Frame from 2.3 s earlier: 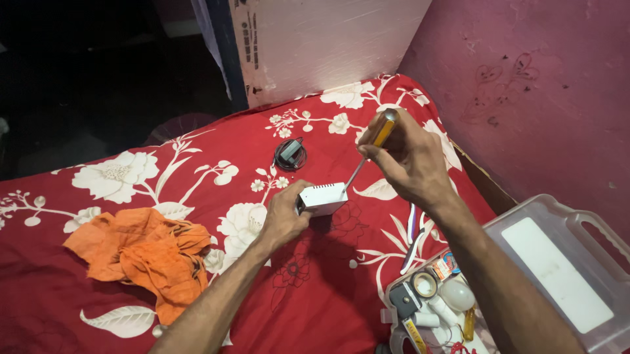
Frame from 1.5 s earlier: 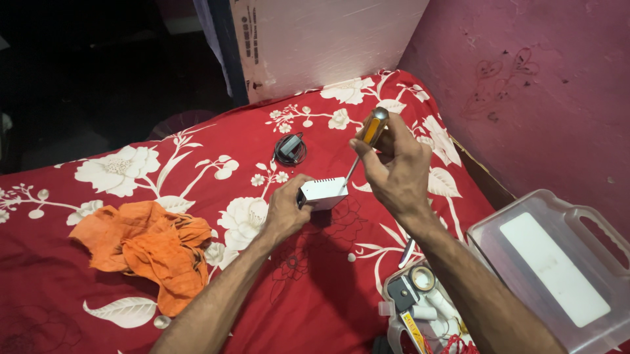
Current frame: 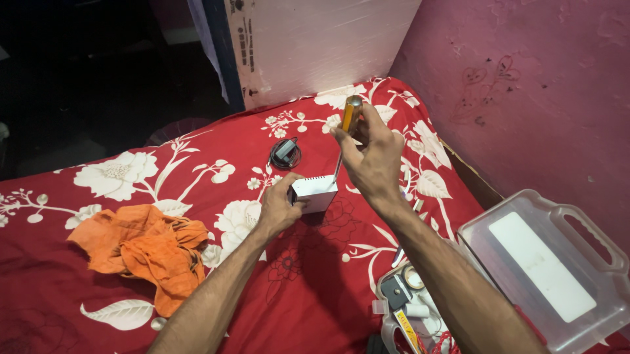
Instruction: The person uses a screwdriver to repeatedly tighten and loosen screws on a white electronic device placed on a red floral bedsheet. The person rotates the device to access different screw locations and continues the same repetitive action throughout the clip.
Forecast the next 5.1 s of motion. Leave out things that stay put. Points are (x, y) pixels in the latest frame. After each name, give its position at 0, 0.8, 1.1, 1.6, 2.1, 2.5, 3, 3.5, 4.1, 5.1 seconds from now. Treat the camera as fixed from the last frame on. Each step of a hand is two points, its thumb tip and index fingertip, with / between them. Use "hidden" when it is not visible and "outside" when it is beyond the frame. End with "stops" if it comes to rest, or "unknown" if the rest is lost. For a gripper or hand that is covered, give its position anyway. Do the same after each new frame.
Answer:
right hand: (336, 127)/(348, 113) (338, 125)/(352, 112) (340, 127)/(352, 113) (331, 122)/(343, 107) (337, 125)/(335, 96) (345, 123)/(339, 95) (340, 123)/(334, 100) (339, 116)/(343, 90) stops

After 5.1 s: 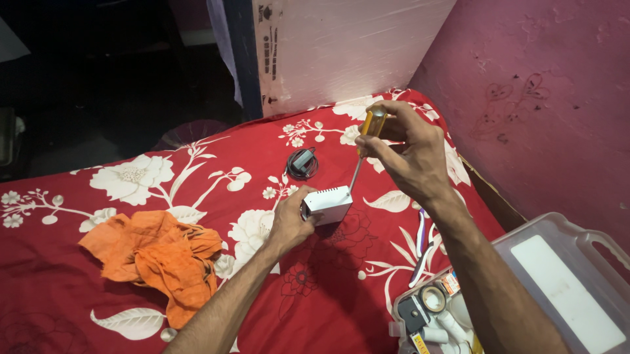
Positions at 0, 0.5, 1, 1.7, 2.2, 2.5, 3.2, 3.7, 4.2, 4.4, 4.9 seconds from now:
yellow-handled screwdriver: (364, 150) (365, 150) (365, 151) (368, 152) (372, 149) (371, 149) (371, 152) (370, 153) (369, 161) (368, 158) (381, 150)
right hand: (364, 136)/(373, 109) (366, 133)/(374, 106) (365, 134)/(375, 109) (369, 136)/(377, 110) (373, 130)/(383, 107) (373, 131)/(382, 109) (373, 135)/(383, 111) (372, 135)/(382, 115) (365, 153)/(358, 123) (369, 153)/(360, 121) (380, 128)/(394, 99)

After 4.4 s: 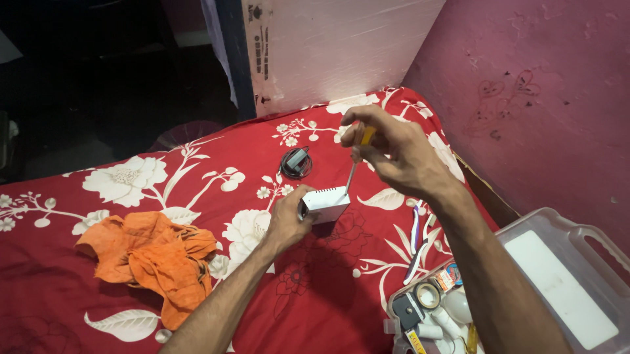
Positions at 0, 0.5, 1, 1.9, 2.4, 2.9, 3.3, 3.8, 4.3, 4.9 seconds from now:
yellow-handled screwdriver: (357, 156) (370, 148) (352, 159) (357, 155) (366, 148) (370, 156) (359, 152) (372, 152) (388, 139) (357, 166)
left hand: (316, 213)/(316, 196) (312, 213)/(314, 194) (317, 214)/(312, 194) (314, 213)/(315, 194) (315, 213)/(313, 195) (314, 212)/(314, 194) (315, 213)/(314, 194) (311, 213)/(314, 195) (311, 218)/(304, 189) (292, 217)/(287, 193)
right hand: (359, 151)/(348, 120) (369, 126)/(382, 97) (354, 156)/(335, 125) (353, 143)/(345, 109) (366, 127)/(365, 98) (366, 122)/(376, 102) (361, 135)/(356, 106) (376, 118)/(383, 125) (397, 96)/(409, 100) (399, 146)/(389, 158)

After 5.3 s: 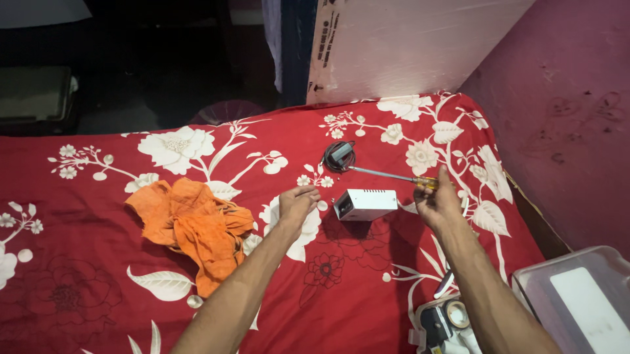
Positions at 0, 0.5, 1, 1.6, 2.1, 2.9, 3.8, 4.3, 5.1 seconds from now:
yellow-handled screwdriver: (399, 177) (393, 185) (388, 188) (390, 188) (389, 185) (385, 179) (389, 179) (409, 179) (429, 185)
left hand: (313, 198)/(315, 187) (311, 193)/(315, 185) (317, 191)/(318, 187) (317, 194)/(319, 187) (318, 180)/(324, 175) (318, 177)/(326, 173) (320, 178)/(330, 175) (316, 179)/(326, 177) (320, 186)/(329, 185)
right hand: (446, 168)/(433, 178) (431, 178)/(421, 184) (425, 182)/(414, 190) (426, 182)/(412, 190) (426, 179)/(413, 186) (422, 169)/(412, 178) (428, 172)/(414, 178) (452, 177)/(440, 182) (480, 176)/(460, 183)

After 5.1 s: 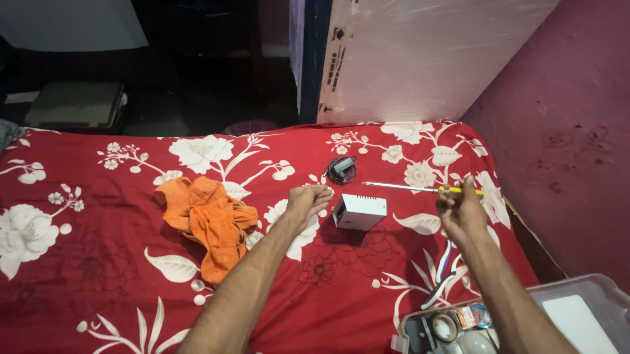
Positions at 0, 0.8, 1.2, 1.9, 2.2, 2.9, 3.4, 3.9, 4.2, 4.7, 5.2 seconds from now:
yellow-handled screwdriver: (423, 189) (430, 186) (432, 196) (429, 193) (427, 193) (427, 191) (427, 189) (425, 185) (423, 185) (405, 186) (385, 179)
left hand: (319, 188)/(327, 188) (338, 197)/(340, 199) (356, 201)/(352, 202) stops
right hand: (473, 179)/(454, 187) (481, 164)/(462, 178) (481, 173)/(462, 188) (476, 166)/(460, 180) (472, 166)/(458, 179) (472, 163)/(458, 177) (470, 159)/(458, 173) (461, 152)/(451, 166) (456, 151)/(445, 164) (416, 160)/(419, 164) (385, 166)/(387, 156)

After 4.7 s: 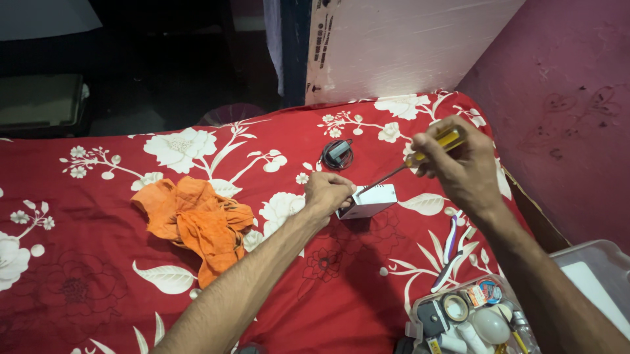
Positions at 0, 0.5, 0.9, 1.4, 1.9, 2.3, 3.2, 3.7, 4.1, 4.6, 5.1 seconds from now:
yellow-handled screwdriver: (408, 164) (388, 157) (384, 163) (389, 156) (381, 156) (384, 151) (381, 154) (375, 151) (374, 151) (378, 151) (372, 155)
left hand: (353, 187)/(352, 187) (354, 188)/(352, 186) (352, 189)/(351, 185) (350, 190)/(350, 184) (349, 195)/(348, 183) (351, 196)/(350, 183) (357, 200)/(351, 176) (355, 204)/(352, 182) stops
right hand: (420, 137)/(423, 142) (387, 143)/(389, 133) (370, 150)/(397, 142) (377, 135)/(393, 130) (374, 139)/(390, 132) (378, 134)/(388, 114) (370, 139)/(397, 79) (377, 133)/(382, 96) (377, 134)/(384, 90) (383, 135)/(395, 95) (383, 142)/(372, 97)

